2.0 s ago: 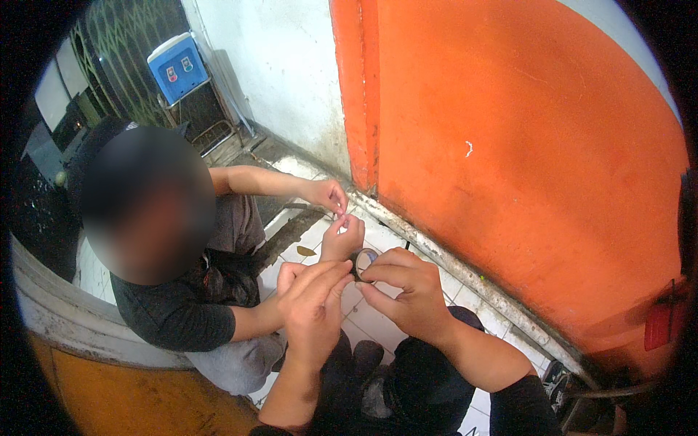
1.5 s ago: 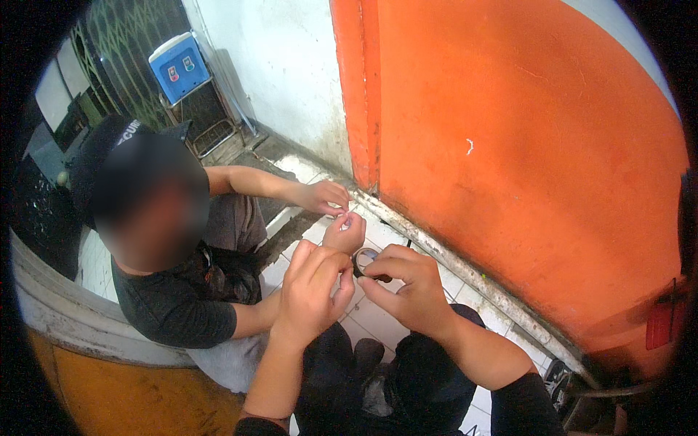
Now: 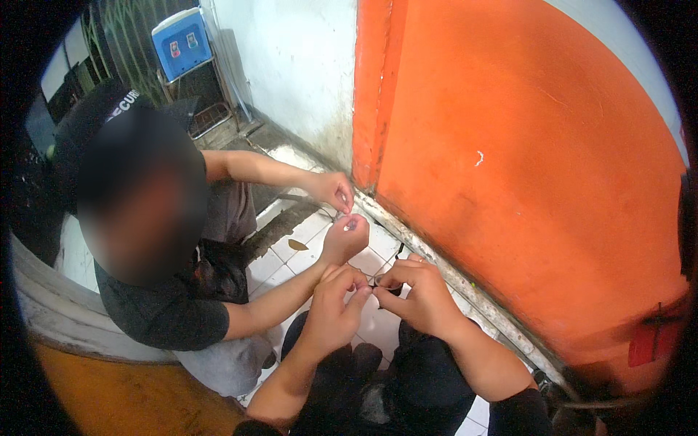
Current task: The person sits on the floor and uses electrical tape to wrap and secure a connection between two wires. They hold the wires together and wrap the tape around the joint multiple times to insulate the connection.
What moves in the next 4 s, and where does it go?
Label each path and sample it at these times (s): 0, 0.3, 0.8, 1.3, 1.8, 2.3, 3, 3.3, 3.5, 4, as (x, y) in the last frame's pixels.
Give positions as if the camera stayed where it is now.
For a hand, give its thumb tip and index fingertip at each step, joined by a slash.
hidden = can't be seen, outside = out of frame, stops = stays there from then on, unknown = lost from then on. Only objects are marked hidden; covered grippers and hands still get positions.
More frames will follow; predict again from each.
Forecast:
black electrical tape roll: (387, 286) (400, 279) (398, 286) (381, 264) (362, 192) (368, 195) (376, 199) (376, 196) (373, 190) (372, 187)
spliced gray and black wire: (346, 217) (346, 217) (346, 217) (346, 217) (346, 217) (346, 217) (361, 217) (359, 214) (358, 209) (357, 205)
left hand: (364, 291)/(359, 289) (378, 285)/(372, 282) (375, 293)/(371, 290) (362, 276)/(356, 275) (336, 203)/(337, 208) (343, 213)/(344, 215) (355, 213)/(357, 214) (352, 210)/(354, 211) (349, 205)/(352, 208) (350, 202)/(352, 205)
right hand: (379, 295)/(381, 288) (392, 292)/(398, 288) (393, 299)/(397, 296) (379, 277)/(384, 273) (350, 201)/(354, 201) (354, 207)/(358, 207) (369, 206)/(372, 204) (368, 203)/(371, 201) (364, 198)/(366, 195) (361, 195)/(366, 192)

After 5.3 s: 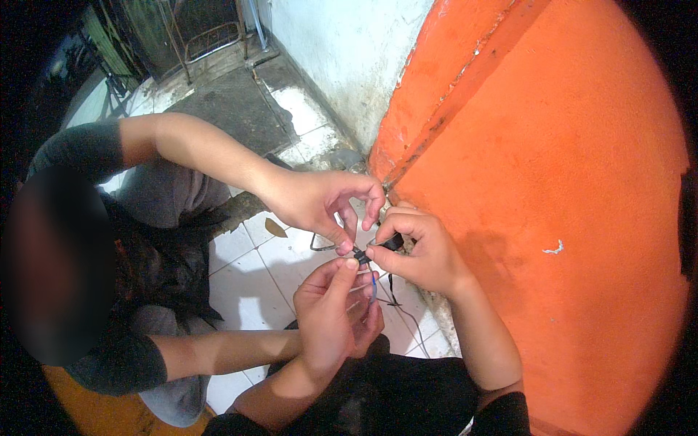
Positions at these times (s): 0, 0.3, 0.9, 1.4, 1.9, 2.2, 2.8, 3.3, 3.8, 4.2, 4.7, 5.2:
black electrical tape roll: (390, 242) (396, 242) (400, 238) (398, 240) (398, 240) (395, 240) hidden hidden (338, 267) (334, 264) (377, 254) (387, 253)
left hand: (347, 262)/(355, 263) (353, 264)/(361, 265) (365, 257)/(374, 257) (365, 261)/(375, 263) (368, 255)/(373, 255) (365, 258)/(372, 261) (362, 267)/(358, 254) (360, 261)/(356, 259) (352, 266)/(346, 255) (358, 263)/(351, 251) (345, 259)/(352, 252) (358, 251)/(364, 252)
right hand: (371, 255)/(381, 247) (376, 255)/(386, 249) (383, 254)/(390, 249) (380, 254)/(389, 248) (379, 256)/(383, 254) (375, 253)/(381, 242) (369, 254)/(373, 247) (374, 254)/(373, 256) (368, 256)/(368, 258) (370, 273)/(370, 258) (375, 257)/(368, 251) (383, 257)/(373, 254)

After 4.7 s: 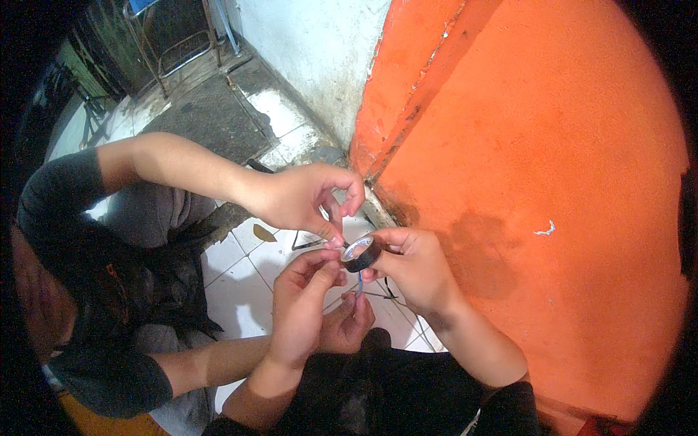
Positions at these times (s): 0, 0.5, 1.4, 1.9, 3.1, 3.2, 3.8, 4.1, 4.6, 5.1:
black electrical tape roll: (362, 253) (372, 251) (347, 229) (338, 250) (354, 239) (358, 233) (366, 225) (365, 223) (346, 223) (330, 233)
spliced gray and black wire: (344, 246) (349, 248) (339, 240) (337, 235) (340, 225) (341, 224) (344, 223) (346, 224) (338, 224) (338, 227)
left hand: (330, 261)/(336, 253) (342, 251)/(349, 252) (335, 245)/(338, 241) (340, 262)/(339, 251) (346, 253)/(343, 235) (353, 251)/(346, 234) (345, 237)/(346, 229) (345, 236)/(346, 229) (341, 237)/(341, 237) (335, 236)/(335, 243)
right hand: (360, 256)/(353, 251) (369, 255)/(358, 253) (347, 257)/(348, 245) (347, 250)/(348, 247) (354, 235)/(353, 222) (359, 229)/(355, 221) (365, 220)/(358, 212) (361, 226)/(361, 206) (361, 239)/(361, 210) (355, 244)/(349, 229)

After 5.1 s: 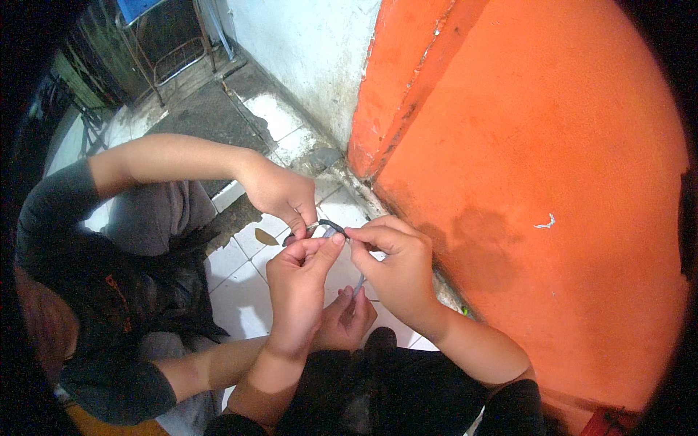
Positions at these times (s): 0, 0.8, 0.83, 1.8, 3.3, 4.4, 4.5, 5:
black electrical tape roll: (330, 234) (347, 226) (348, 224) (356, 214) (328, 240) (359, 228) (363, 228) (367, 229)
left hand: (336, 238)/(336, 244) (335, 248)/(334, 234) (338, 245)/(337, 230) (339, 237)/(334, 220) (328, 241)/(325, 248) (336, 228)/(341, 222) (337, 227)/(342, 223) (340, 226)/(343, 228)
right hand: (356, 245)/(350, 230) (352, 228)/(350, 229) (351, 227)/(349, 228) (348, 218)/(345, 206) (347, 238)/(347, 230) (357, 234)/(350, 229) (358, 234)/(351, 229) (359, 231)/(360, 212)

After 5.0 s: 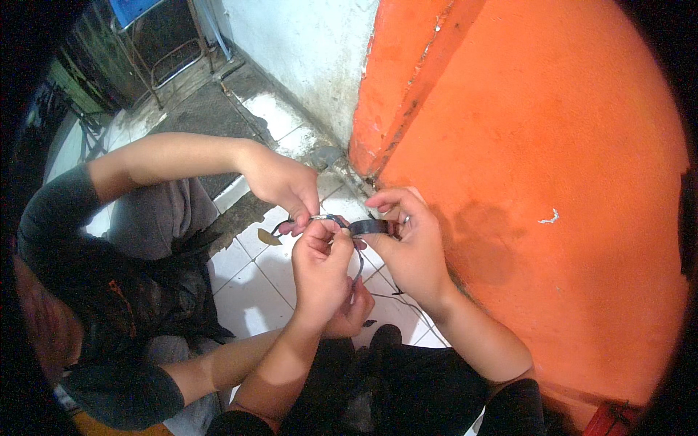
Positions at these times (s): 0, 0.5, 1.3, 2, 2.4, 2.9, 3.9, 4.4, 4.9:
black electrical tape roll: (372, 228) (365, 217) (341, 240) (341, 240) (359, 235) (362, 230) (342, 235) (363, 235) (365, 224)
left hand: (344, 225)/(347, 227) (342, 226)/(341, 220) (342, 238)/(343, 240) (333, 238)/(335, 239) (336, 235)/(344, 229) (345, 239)/(347, 229) (341, 241)/(344, 234) (340, 230)/(346, 220) (352, 233)/(349, 228)
right hand: (363, 231)/(364, 211) (383, 216)/(372, 195) (355, 250)/(353, 235) (357, 242)/(355, 228) (357, 237)/(349, 235) (361, 238)/(346, 242) (355, 249)/(355, 227) (366, 237)/(358, 226) (358, 231)/(368, 214)

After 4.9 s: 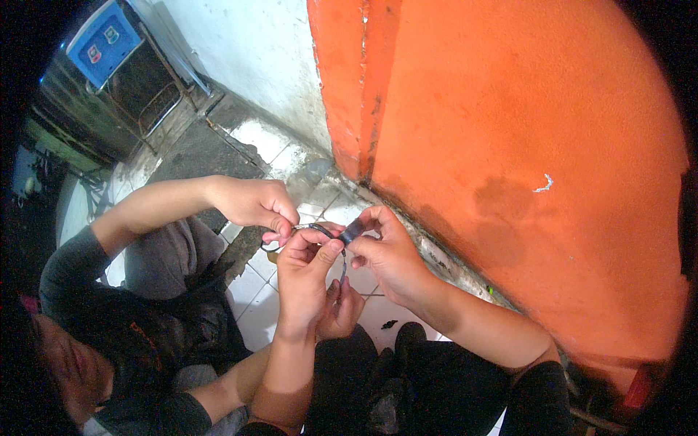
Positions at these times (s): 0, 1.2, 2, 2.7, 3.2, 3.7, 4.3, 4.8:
black electrical tape roll: (352, 231) hidden (356, 226) (353, 213) (357, 208) (359, 212) (357, 190) (354, 190)
spliced gray and black wire: (326, 232) (319, 230) (330, 221) (335, 204) (336, 206) (336, 205) (335, 195) (333, 190)
left hand: (337, 243)/(333, 239) (321, 252)/(322, 248) (340, 244)/(336, 232) (338, 237)/(333, 222) (344, 242)/(338, 232) (337, 228)/(332, 220) (328, 211)/(337, 206) (331, 198)/(339, 201)
right hand: (346, 239)/(354, 220) (338, 257)/(333, 241) (348, 218)/(345, 210) (346, 212)/(341, 201) (345, 200)/(344, 196) (353, 196)/(356, 189) (354, 182)/(355, 178) (347, 184)/(346, 183)

